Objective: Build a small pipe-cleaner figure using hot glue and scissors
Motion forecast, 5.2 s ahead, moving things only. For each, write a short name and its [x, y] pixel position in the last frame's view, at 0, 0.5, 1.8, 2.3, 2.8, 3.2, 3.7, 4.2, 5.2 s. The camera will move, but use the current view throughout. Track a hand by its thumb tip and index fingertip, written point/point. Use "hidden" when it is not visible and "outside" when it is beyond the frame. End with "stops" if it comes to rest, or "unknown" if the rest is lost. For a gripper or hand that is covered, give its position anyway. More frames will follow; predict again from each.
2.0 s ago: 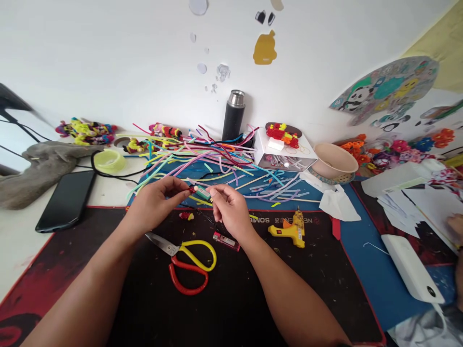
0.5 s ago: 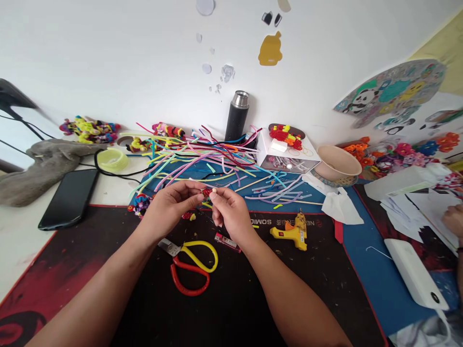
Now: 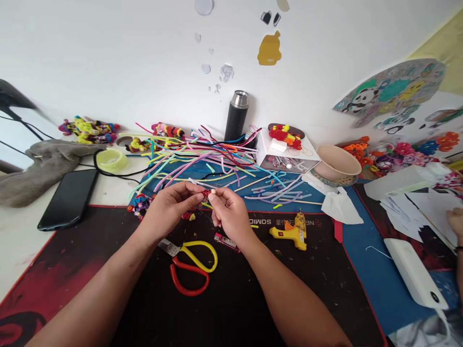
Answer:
small red pipe-cleaner figure with white bead: [206, 194] [206, 194] [195, 186] [204, 197] [204, 197] [194, 186] [230, 219] [227, 217] [227, 217]
long yellow pipe cleaner: [207, 205] [207, 205] [207, 205] [207, 205] [225, 216] [230, 189] [252, 188] [243, 193] [232, 199]
left hand: [209, 195]/[205, 194] [209, 194]/[206, 193] [200, 188]/[196, 188] [206, 200]/[205, 200] [203, 197]/[203, 199] [195, 190]/[193, 188] [225, 218]/[228, 221] [239, 224]/[236, 227] [218, 217]/[202, 230]
right hand: [206, 192]/[210, 199] [205, 194]/[208, 199] [210, 193]/[211, 198] [234, 208]/[234, 212] [247, 227]/[246, 226] [246, 220]/[253, 223] [258, 207]/[259, 214] [243, 207]/[245, 214] [225, 216]/[222, 200]

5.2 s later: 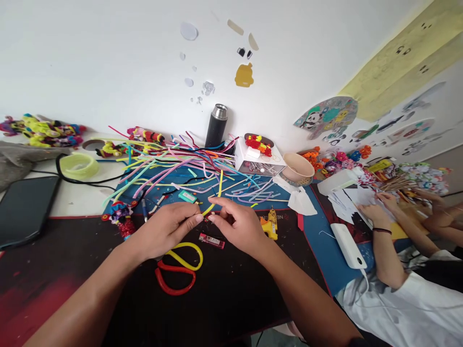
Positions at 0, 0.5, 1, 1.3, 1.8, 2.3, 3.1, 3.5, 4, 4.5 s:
long yellow pipe cleaner: [216, 200] [204, 207] [192, 215] [161, 239] [154, 254] [180, 264] [183, 255] [184, 248] [187, 247] [191, 244]
yellow hot glue gun: [270, 226] [270, 226] [270, 226] [270, 226] [267, 221] [252, 215] [212, 185] [207, 179] [216, 181] [221, 175]
left hand: [205, 215]/[190, 229] [192, 200]/[194, 200] [195, 203]/[195, 209] [181, 183]/[187, 189] [195, 193]/[194, 201] [217, 210]/[216, 219] [204, 200]/[210, 199] [198, 197]/[205, 197] [199, 202]/[207, 201] [198, 202]/[204, 201]
right hand: [210, 215]/[206, 201] [214, 213]/[211, 220] [204, 228]/[202, 235] [234, 223]/[231, 221] [252, 231]/[251, 220] [240, 234]/[236, 220] [212, 225]/[199, 205] [217, 213]/[209, 207] [224, 196]/[202, 212] [218, 185]/[204, 202]

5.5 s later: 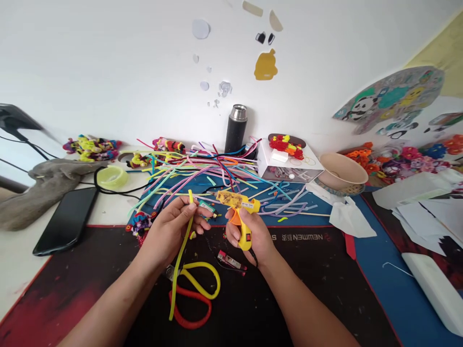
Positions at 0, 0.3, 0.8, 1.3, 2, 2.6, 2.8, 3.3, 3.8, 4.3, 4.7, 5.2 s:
long yellow pipe cleaner: [179, 257] [181, 269] [188, 270] [189, 271] [187, 270] stops
yellow hot glue gun: [240, 209] [238, 214] [237, 218] [238, 218] [237, 218] [237, 217] [238, 217] [239, 217] [240, 216] [237, 216] stops
left hand: [204, 202]/[197, 208] [209, 204]/[199, 210] [213, 208]/[202, 213] [214, 208]/[202, 213] [213, 207]/[201, 213] [211, 206]/[201, 212] [212, 207]/[202, 213] [215, 209]/[204, 215] [211, 208]/[201, 214] stops
right hand: [241, 206]/[227, 217] [234, 211]/[223, 225] [228, 217]/[224, 233] [228, 217]/[227, 234] [226, 218]/[227, 236] [225, 218]/[230, 239] [226, 218]/[230, 238] [228, 217]/[227, 235] [228, 216]/[232, 237] [225, 218]/[230, 238] [222, 221]/[228, 239] [223, 221]/[230, 240]

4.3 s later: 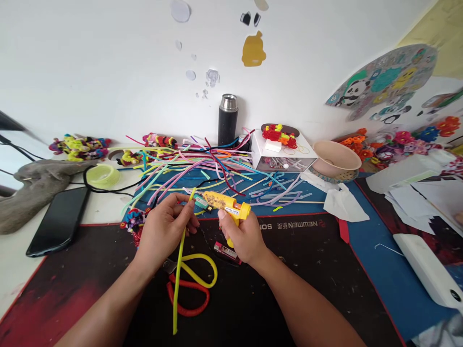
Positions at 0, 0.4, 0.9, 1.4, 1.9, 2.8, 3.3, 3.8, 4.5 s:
long yellow pipe cleaner: [179, 260] [179, 260] [180, 260] [179, 260] [179, 259] [166, 264] [163, 273] [172, 272] [181, 259]
yellow hot glue gun: [229, 206] [225, 208] [226, 207] [225, 208] [223, 210] [292, 245] [272, 246] [273, 238] [273, 238]
left hand: [202, 198]/[192, 206] [202, 198]/[193, 205] [202, 199]/[194, 205] [202, 198]/[193, 205] [202, 199]/[194, 205] [201, 197]/[193, 204] [205, 202]/[200, 211] [203, 221]/[208, 221] [196, 211]/[202, 212]
right hand: [218, 210]/[224, 229] [215, 212]/[222, 230] [216, 213]/[223, 230] [214, 213]/[223, 231] [212, 216]/[218, 230] [292, 227]/[272, 235] [278, 240]/[273, 275] [220, 236]/[212, 238] [193, 219]/[197, 223]

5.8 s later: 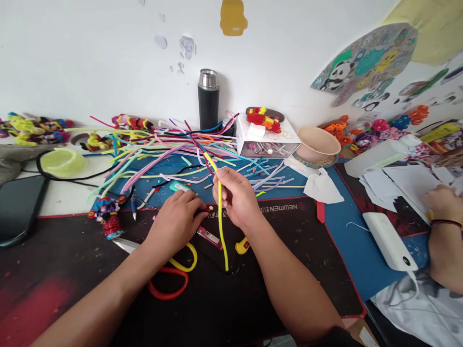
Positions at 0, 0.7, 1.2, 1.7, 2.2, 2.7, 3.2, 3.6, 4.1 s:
small red pipe-cleaner figure with white bead: [208, 209] [166, 183] [171, 187] [172, 188] [170, 188] [169, 189] [172, 190] [174, 194] [171, 201]
long yellow pipe cleaner: [220, 209] [182, 197] [184, 197] [185, 196] [184, 197] stops
left hand: [207, 210]/[207, 211] [173, 184]/[172, 182] [175, 188]/[178, 185] [177, 190]/[179, 186] [172, 184]/[176, 186] [172, 184]/[173, 191] [175, 184]/[175, 191] [180, 189]/[178, 194] [179, 192]/[177, 192]
right hand: [216, 166]/[216, 184] [180, 200]/[190, 210] [181, 199]/[193, 209] [186, 197]/[195, 209] [188, 198]/[196, 209] [187, 200]/[194, 210] [181, 201]/[184, 203] [185, 198]/[189, 205] [186, 198]/[190, 206]

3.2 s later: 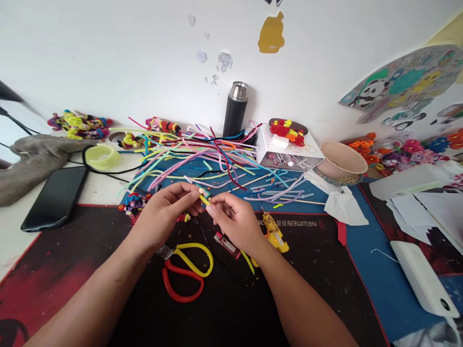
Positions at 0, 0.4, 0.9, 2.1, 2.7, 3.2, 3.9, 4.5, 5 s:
small red pipe-cleaner figure with white bead: [200, 195] [202, 199] [200, 205] [202, 209] [203, 210] [203, 207] [203, 207] [203, 209] [204, 210]
long yellow pipe cleaner: [208, 203] [208, 202] [207, 203] [250, 260] [250, 260] [249, 259] [244, 257] [241, 253] [238, 251]
left hand: [204, 189]/[201, 195] [208, 194]/[203, 198] [208, 198]/[203, 196] [208, 204]/[207, 206] [207, 204]/[206, 205] [208, 202]/[207, 202] [207, 202]/[205, 200] [206, 202]/[205, 203] [208, 206]/[208, 206]

